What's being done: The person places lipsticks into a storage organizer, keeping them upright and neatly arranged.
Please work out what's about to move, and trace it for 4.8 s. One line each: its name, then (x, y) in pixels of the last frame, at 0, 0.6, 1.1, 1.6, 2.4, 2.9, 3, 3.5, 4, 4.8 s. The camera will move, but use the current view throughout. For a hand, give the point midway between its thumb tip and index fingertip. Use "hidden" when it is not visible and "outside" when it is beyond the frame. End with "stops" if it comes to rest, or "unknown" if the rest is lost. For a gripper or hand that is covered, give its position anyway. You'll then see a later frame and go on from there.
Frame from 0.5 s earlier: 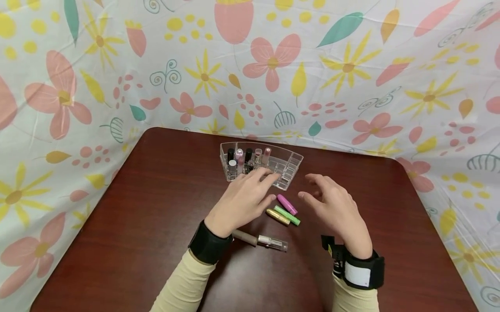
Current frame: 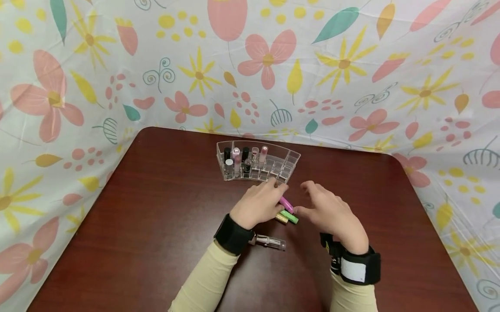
pink lipstick tube: (286, 204) (286, 204) (285, 202) (285, 201) (267, 179) (265, 176) (267, 176) (268, 177) (265, 176) (261, 176)
left hand: (292, 197) (291, 199) (288, 201) (288, 200) (271, 179) (267, 179) (268, 179) (269, 180) (268, 178) (265, 177)
right hand: (305, 198) (296, 202) (296, 204) (295, 202) (283, 182) (282, 179) (285, 180) (286, 180) (282, 180) (275, 181)

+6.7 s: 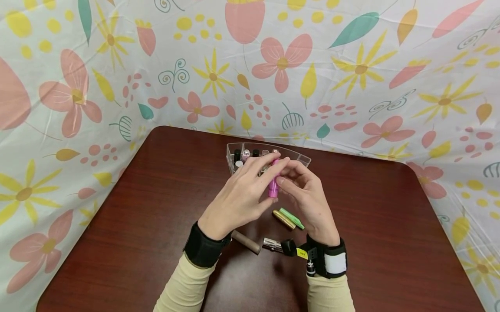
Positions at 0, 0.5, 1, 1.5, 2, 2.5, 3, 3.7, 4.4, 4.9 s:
pink lipstick tube: (273, 182) (273, 183) (273, 182) (272, 181) (276, 172) (267, 164) (265, 167) (263, 170) stops
left hand: (290, 179) (290, 179) (289, 178) (283, 177) (268, 178) stops
right hand: (284, 173) (285, 171) (284, 170) (284, 167) (284, 165) (275, 158) (273, 163) (272, 167) (272, 168) (274, 171)

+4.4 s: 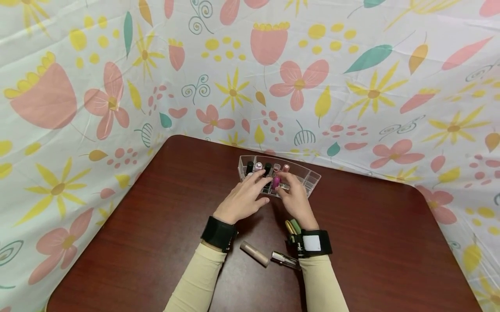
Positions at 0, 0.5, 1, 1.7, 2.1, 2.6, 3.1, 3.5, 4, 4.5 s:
left hand: (278, 188) (278, 189) (279, 189) (289, 189) (288, 196) (271, 197) (283, 210) (307, 248) (300, 255) (295, 256)
right hand: (283, 180) (286, 183) (291, 183) (316, 193) (339, 199) (351, 210) (328, 220) (316, 243) (307, 260) (303, 263)

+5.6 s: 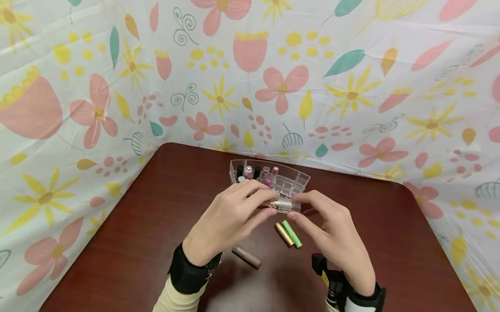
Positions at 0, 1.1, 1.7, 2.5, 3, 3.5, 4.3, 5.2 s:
silver lipstick with clear cap: (284, 205) (277, 188) (277, 188) (275, 188) (275, 189) (276, 197) (272, 198) (266, 203)
left hand: (285, 205) (275, 197) (275, 199) (275, 196) (275, 195) (288, 198) (283, 197) (277, 199)
right hand: (297, 210) (298, 202) (299, 198) (296, 199) (296, 198) (297, 188) (282, 186) (274, 191)

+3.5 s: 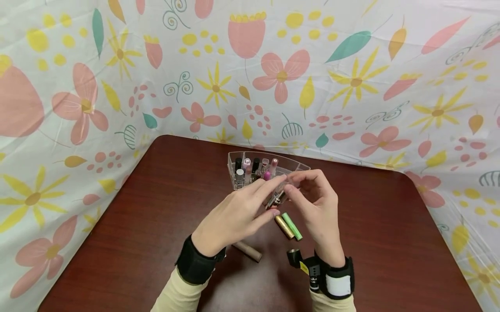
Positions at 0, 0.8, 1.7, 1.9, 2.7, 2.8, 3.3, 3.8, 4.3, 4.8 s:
silver lipstick with clear cap: (278, 198) (272, 196) (266, 199) (266, 198) (288, 164) (287, 164) (282, 167) stops
left hand: (289, 194) (284, 192) (278, 193) (277, 193) (275, 218) (274, 219) (273, 220) (269, 214) (263, 202) (262, 183)
right hand: (298, 183) (283, 181) (274, 185) (276, 186) (295, 161) (294, 160) (290, 166) (289, 168) (290, 172) (318, 184)

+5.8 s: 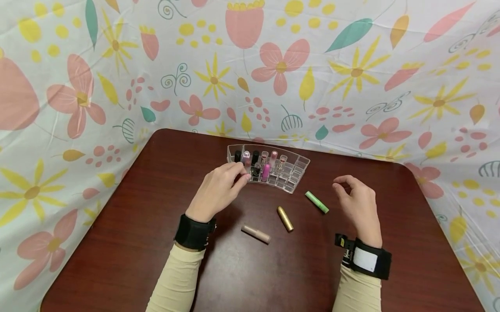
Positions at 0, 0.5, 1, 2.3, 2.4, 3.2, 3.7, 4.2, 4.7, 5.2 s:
green lipstick tube: (316, 202) (316, 202) (316, 202) (331, 195) (325, 191) (291, 182) (287, 181) (286, 180) stops
left hand: (254, 179) (265, 181) (333, 195) (326, 194) (320, 191) (285, 186) stops
right hand: (342, 183) (341, 185) (342, 196) (336, 199) (332, 196) (305, 190) (301, 188) (298, 187) (298, 189) (295, 190)

